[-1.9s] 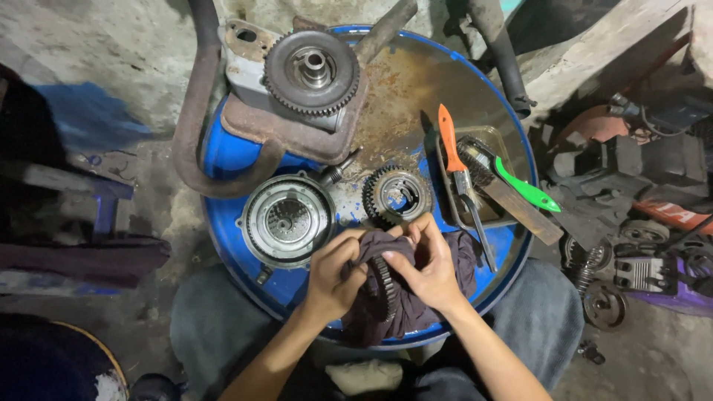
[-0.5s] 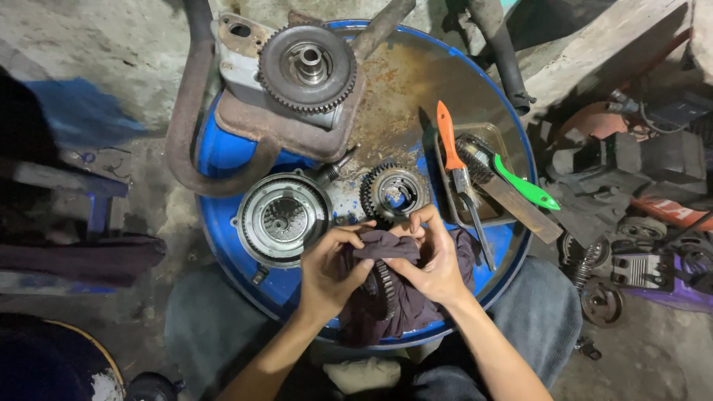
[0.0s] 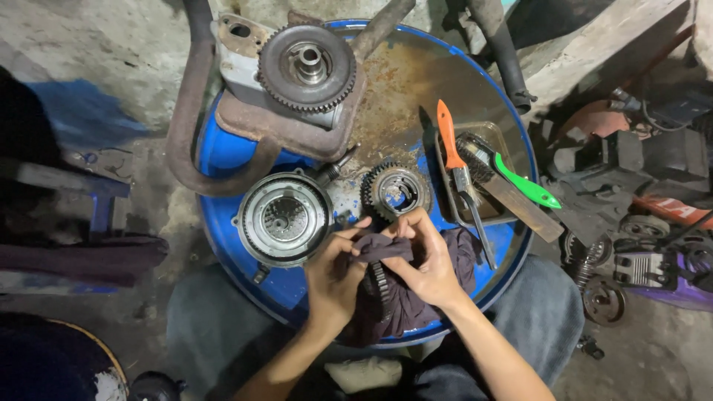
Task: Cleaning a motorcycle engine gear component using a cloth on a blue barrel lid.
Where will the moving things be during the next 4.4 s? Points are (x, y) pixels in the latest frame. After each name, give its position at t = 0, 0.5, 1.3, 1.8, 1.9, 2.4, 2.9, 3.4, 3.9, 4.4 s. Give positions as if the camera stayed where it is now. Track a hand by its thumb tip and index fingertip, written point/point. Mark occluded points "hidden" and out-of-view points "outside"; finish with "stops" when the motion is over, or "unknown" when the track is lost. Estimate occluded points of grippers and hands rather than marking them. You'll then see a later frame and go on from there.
left hand: (366, 254)/(363, 260) (355, 250)/(350, 269) (356, 243)/(350, 272) (358, 245)/(351, 270) (360, 245)/(353, 270) (362, 245)/(353, 270) (363, 247)/(352, 271) (360, 251)/(376, 246) (361, 252)/(366, 263) (360, 253)/(375, 247)

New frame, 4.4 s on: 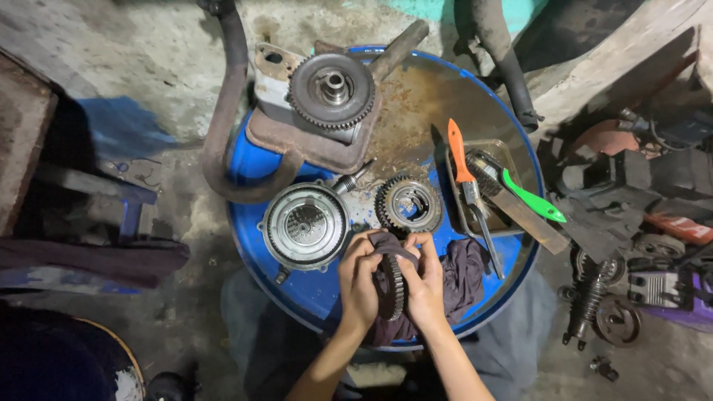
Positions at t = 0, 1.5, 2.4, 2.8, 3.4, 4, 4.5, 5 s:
left hand: (375, 256)/(389, 251) (376, 252)/(379, 262) (374, 259)/(385, 254) (372, 253)/(383, 245) (369, 251)/(378, 255) (366, 248)/(376, 247) (379, 250)/(372, 269) (375, 252)/(368, 277)
right hand: (400, 253)/(408, 254) (400, 255)/(410, 266) (397, 251)/(406, 268) (397, 257)/(417, 270) (391, 261)/(418, 276) (390, 257)/(405, 276) (390, 250)/(394, 266) (395, 247)/(398, 269)

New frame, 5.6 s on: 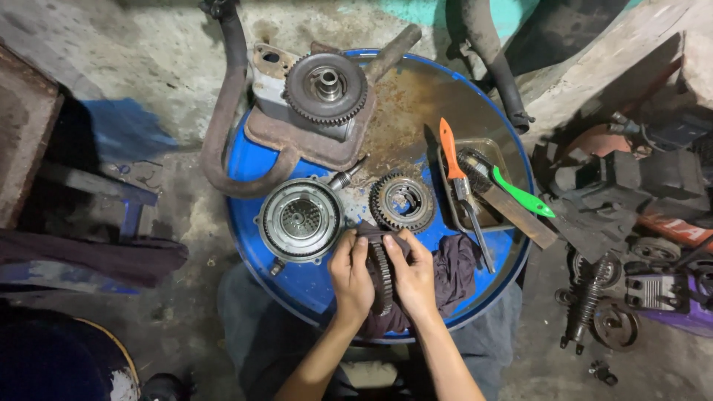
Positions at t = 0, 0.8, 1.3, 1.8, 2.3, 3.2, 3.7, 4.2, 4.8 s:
dark toothed metal gear: (381, 277) (384, 278) (387, 279) (390, 278) (396, 276) (386, 281) (383, 268) (376, 283) (389, 278)
left hand: (360, 234)/(367, 253) (373, 240)/(370, 238) (371, 239)/(374, 238) (366, 246)/(372, 249) (380, 240)/(383, 243) (370, 256)/(362, 270) (402, 277)/(386, 236) (403, 311)/(390, 243) (395, 284)/(399, 243)
right hand: (387, 237)/(390, 260) (387, 241)/(399, 233) (388, 243)/(402, 222) (398, 245)/(418, 238) (400, 252)/(419, 251) (395, 241)/(392, 231) (418, 240)/(410, 241) (442, 239)/(439, 237) (401, 269)/(403, 264)

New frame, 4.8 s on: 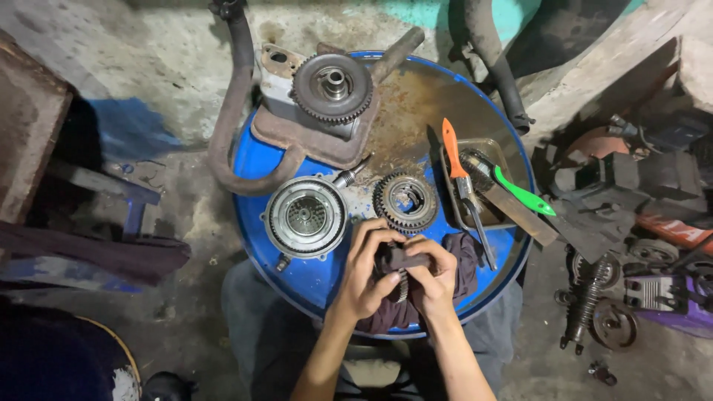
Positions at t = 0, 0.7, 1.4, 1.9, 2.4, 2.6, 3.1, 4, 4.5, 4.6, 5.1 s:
left hand: (400, 277)/(403, 238) (395, 262)/(392, 247) (397, 258)/(378, 253) (379, 257)/(387, 246) (390, 254)/(388, 245) (388, 251)/(389, 244) (387, 250)/(378, 245) (390, 257)/(382, 248) (382, 252)/(384, 248) (380, 255)/(385, 249) (391, 264)/(380, 246)
right hand: (405, 265)/(407, 260) (399, 262)/(397, 248) (400, 260)/(387, 265) (398, 251)/(395, 257) (399, 251)/(397, 258) (401, 248)/(397, 257) (396, 247)/(394, 260) (397, 256)/(396, 267) (408, 250)/(401, 262) (405, 257)/(402, 268) (398, 259)/(400, 271)

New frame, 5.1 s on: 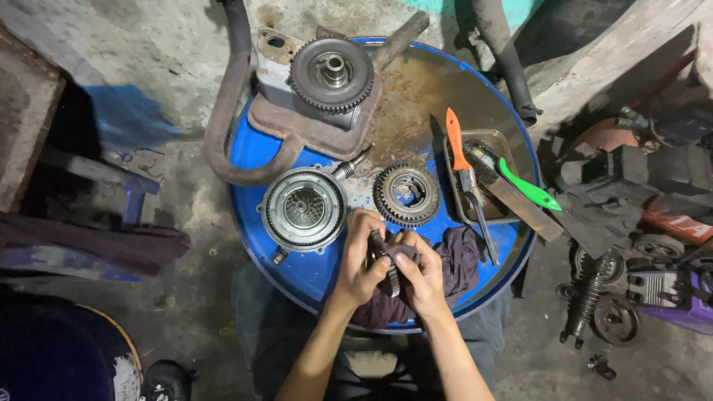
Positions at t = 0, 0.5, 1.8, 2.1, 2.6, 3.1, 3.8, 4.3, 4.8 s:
left hand: (392, 259)/(380, 240) (394, 252)/(375, 241) (396, 256)/(380, 239) (384, 257)/(385, 236) (396, 261)/(377, 238) (386, 260)/(384, 235) (395, 266)/(381, 233) (390, 257)/(381, 232) (397, 263)/(387, 227)
right hand: (398, 254)/(400, 265) (415, 245)/(408, 257) (407, 247)/(402, 259) (404, 252)/(399, 263) (401, 248)/(393, 260) (400, 255)/(396, 264) (401, 253)/(393, 263) (410, 254)/(403, 264) (403, 253)/(397, 262)

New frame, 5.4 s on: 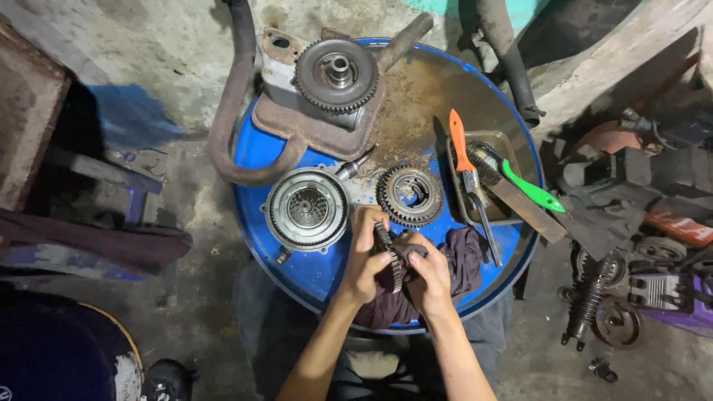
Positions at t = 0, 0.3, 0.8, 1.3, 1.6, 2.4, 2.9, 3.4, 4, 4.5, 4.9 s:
left hand: (391, 256)/(385, 230) (393, 263)/(386, 225) (398, 269)/(380, 231) (398, 259)/(386, 227) (396, 265)/(397, 220) (398, 272)/(379, 229) (391, 263)/(385, 226) (388, 253)/(387, 211) (394, 244)/(387, 214) (396, 245)/(387, 217) (390, 242)/(383, 216)
right hand: (411, 254)/(402, 263) (401, 257)/(397, 265) (400, 254)/(394, 264) (413, 249)/(405, 259) (409, 256)/(407, 265) (403, 256)/(399, 260) (412, 262)/(403, 266) (401, 261)/(402, 256) (391, 264)/(411, 273) stops

